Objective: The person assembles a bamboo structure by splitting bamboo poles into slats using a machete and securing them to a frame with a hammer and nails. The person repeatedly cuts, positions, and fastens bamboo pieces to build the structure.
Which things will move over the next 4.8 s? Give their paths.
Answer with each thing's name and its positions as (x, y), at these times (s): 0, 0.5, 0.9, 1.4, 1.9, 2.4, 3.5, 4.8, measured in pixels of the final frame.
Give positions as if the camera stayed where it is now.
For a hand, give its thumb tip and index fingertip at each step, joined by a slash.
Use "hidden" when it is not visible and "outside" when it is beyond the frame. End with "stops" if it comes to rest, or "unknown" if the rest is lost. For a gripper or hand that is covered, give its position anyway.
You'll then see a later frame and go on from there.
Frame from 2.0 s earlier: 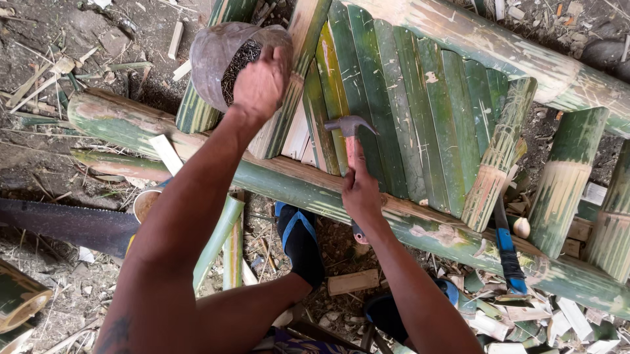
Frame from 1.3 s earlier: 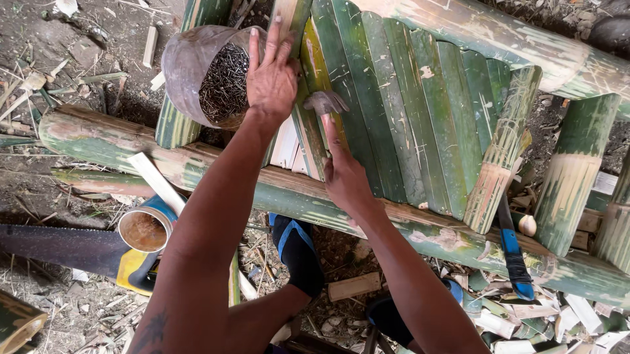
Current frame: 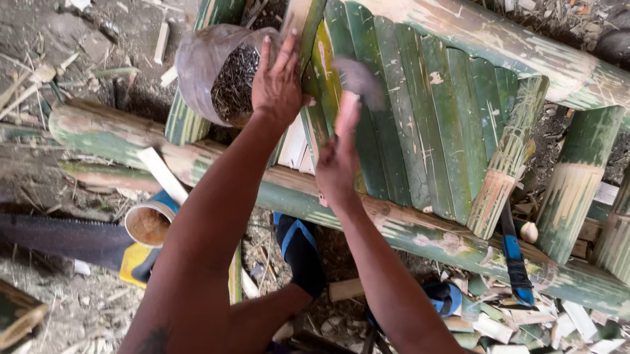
claw hammer: (345, 120) (344, 110) (378, 109) (383, 138) stops
machete with blue handle: (510, 241) (510, 241) (510, 241) (510, 241) (510, 241) (510, 241) (601, 277) (521, 246)
narrow green bamboo slat: (204, 254) (204, 254) (204, 254) (216, 219) (205, 214) (135, 188) (428, 192) (418, 227)
left hand: (314, 104)/(296, 52) (312, 103)/(300, 54) (296, 113)/(280, 95) (218, 248)/(198, 231) (208, 240)/(183, 219) (152, 169)/(110, 136) (479, 242)/(490, 233) (469, 267)/(476, 262)
right hand: (334, 128)/(358, 91) (329, 130)/(343, 89) (376, 134)/(385, 99) (313, 199)/(304, 177) (297, 226)/(291, 216) (338, 231)/(333, 218) (551, 342)/(565, 341) (510, 303)/(522, 306)

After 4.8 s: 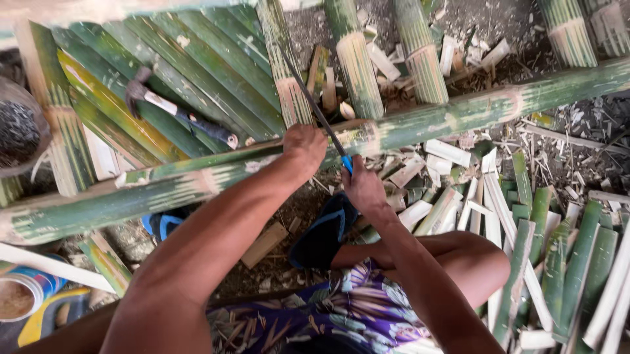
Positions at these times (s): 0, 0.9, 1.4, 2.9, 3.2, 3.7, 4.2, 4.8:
machete with blue handle: (321, 118) (328, 121) (322, 115) (334, 137) (327, 124) (172, 164) (173, 161) (205, 155)
narrow green bamboo slat: (236, 157) (240, 157) (237, 154) (236, 164) (223, 191) (157, 194) (126, 199) (131, 204)
left hand: (298, 159)/(302, 152) (308, 155)/(306, 152) (299, 158)/(304, 147) (307, 159)/(306, 152) (232, 120)/(225, 117) (115, 158)/(122, 170) (93, 179)/(112, 151) (91, 171)/(121, 153)
right hand: (341, 164)/(352, 159) (346, 165)/(356, 163) (345, 167)/(355, 162) (347, 167)/(356, 162) (330, 174)/(337, 161) (195, 219)/(201, 210) (176, 219)/(182, 213) (230, 163)/(229, 154)

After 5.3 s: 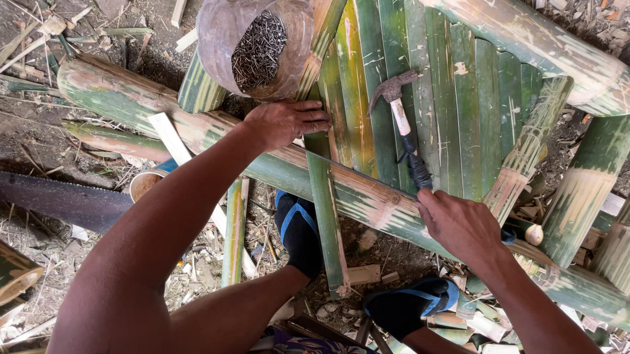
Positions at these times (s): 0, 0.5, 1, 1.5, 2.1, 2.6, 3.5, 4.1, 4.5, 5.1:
claw hammer: (404, 129) (404, 129) (404, 129) (404, 129) (404, 129) (404, 129) (404, 129) (404, 129) (404, 129) (375, 128)
machete with blue handle: (384, 187) (382, 184) (495, 228) outside outside (528, 246) (514, 232) (521, 220) (516, 221) (516, 221)
narrow green bamboo slat: (323, 192) (323, 192) (331, 189) (541, 241) (531, 241) (526, 256) (402, 207) (313, 127) stops
left hand: (293, 128)/(331, 126) (292, 122)/(330, 125) (321, 134)/(338, 131) (467, 270)/(468, 254) (475, 272)/(464, 259) (469, 271)/(473, 253) (403, 235)/(423, 205) (297, 138)/(330, 133) (296, 138)/(332, 132) (273, 83)/(265, 58)
right hand: (426, 208)/(431, 206) (427, 203)/(427, 203) (518, 279)/(536, 277) outside outside (502, 293)/(496, 295) (493, 280)/(509, 273) (487, 255)/(511, 238) (456, 214)/(474, 200) (376, 151)/(388, 130)

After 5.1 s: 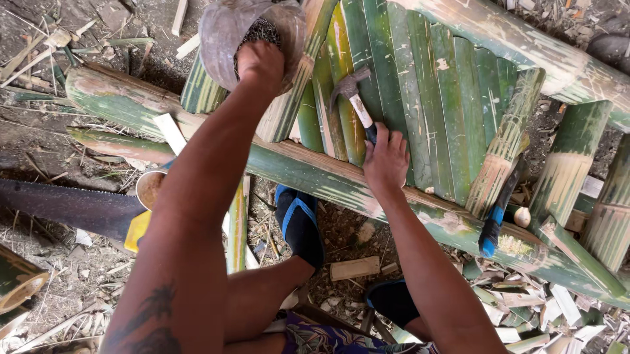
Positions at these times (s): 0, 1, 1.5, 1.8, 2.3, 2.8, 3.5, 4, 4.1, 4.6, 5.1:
claw hammer: (367, 122) (371, 170) (374, 188) (355, 175) (357, 165) (356, 172) (357, 165) (347, 180) (351, 173) (358, 161) (360, 161)
left hand: (269, 82)/(260, 58) (300, 124)/(295, 121) (312, 149)/(313, 148) (312, 149)/(312, 148) (312, 149)/(310, 149) (300, 147)/(319, 124) (302, 147)/(319, 124) (300, 140)/(319, 120) (296, 130)/(318, 119) (268, 67)/(260, 57) (266, 60)/(255, 54)
right hand: (369, 144)/(380, 124) (372, 193)/(377, 178) (375, 201)/(379, 174) (352, 192)/(354, 151) (352, 185)/(349, 150) (354, 189)/(355, 147) (359, 182)/(360, 142) (348, 192)/(347, 161) (349, 189)/(353, 157) (355, 179)/(367, 144) (355, 176)/(371, 143)

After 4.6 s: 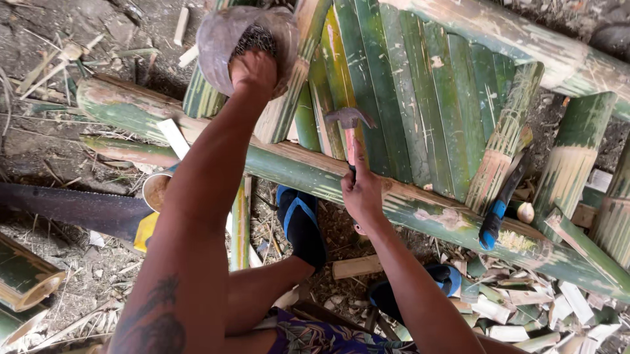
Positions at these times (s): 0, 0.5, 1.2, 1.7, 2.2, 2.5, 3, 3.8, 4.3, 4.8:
claw hammer: (352, 157) (355, 156) (337, 150) (337, 131) (336, 134) (338, 134) (340, 118) (324, 122) (405, 172) (405, 172)
left hand: (264, 68)/(256, 58) (262, 60)/(252, 55) (307, 79)/(307, 66) (303, 88)/(304, 67) (302, 92)/(303, 74) (302, 143)/(309, 120) (301, 137)/(311, 114) (300, 141)/(310, 116) (365, 135)/(368, 130) (540, 302)/(539, 290)
right hand: (350, 175)/(361, 140) (350, 172)/(365, 139) (338, 166)/(349, 129) (332, 151)/(343, 114) (331, 152)/(345, 115) (328, 151)/(344, 118) (326, 135)/(348, 102) (328, 144)/(334, 107) (429, 155)/(430, 138) outside

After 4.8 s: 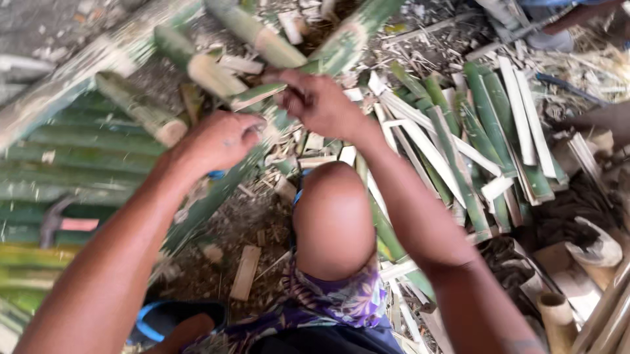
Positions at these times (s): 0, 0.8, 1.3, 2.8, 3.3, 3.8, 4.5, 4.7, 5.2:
claw hammer: (93, 225) (93, 225) (93, 225) (93, 225) (93, 225) (104, 220) (49, 166) stops
wide green bamboo slat: hidden hidden hidden (403, 157) (381, 136) (235, 99) (125, 237) (122, 250) (135, 234)
left hand: (254, 135)/(257, 126) (377, 202)/(379, 197) (415, 205)/(417, 201) (348, 158)/(345, 154) (321, 160)/(319, 156) (134, 215)/(109, 230) (148, 263)/(140, 248) (141, 247)/(112, 234) (144, 239)/(121, 225)
right hand: (292, 106)/(265, 86) (373, 229)/(368, 222) (424, 212)/(427, 214) (409, 208)/(412, 204) (407, 178)/(406, 164) (314, 116)/(292, 71) (192, 211)/(156, 195) (188, 218)/(147, 206) (202, 155)/(187, 140)

